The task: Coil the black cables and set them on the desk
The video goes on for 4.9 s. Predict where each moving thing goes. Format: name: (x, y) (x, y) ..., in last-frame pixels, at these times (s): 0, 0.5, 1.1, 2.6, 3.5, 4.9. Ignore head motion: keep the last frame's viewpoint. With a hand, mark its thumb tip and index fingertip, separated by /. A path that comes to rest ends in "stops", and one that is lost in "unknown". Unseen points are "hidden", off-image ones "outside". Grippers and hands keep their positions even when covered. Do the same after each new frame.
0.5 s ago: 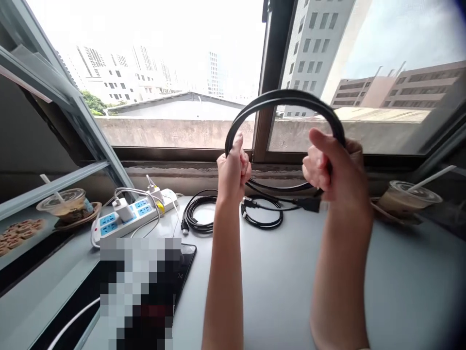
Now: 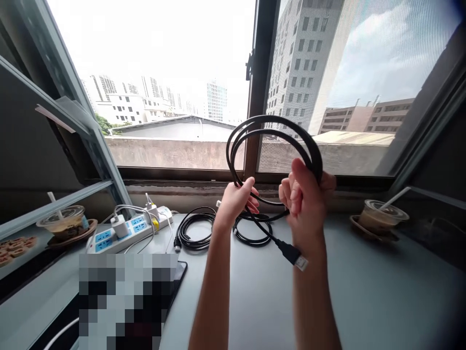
long thick black cable: (274, 167) (266, 175) (256, 160) (251, 186) (251, 198) (263, 213)
right hand: (294, 159)/(298, 202) (281, 167)/(278, 203) (272, 157)/(275, 178) (268, 162)/(268, 158) unknown

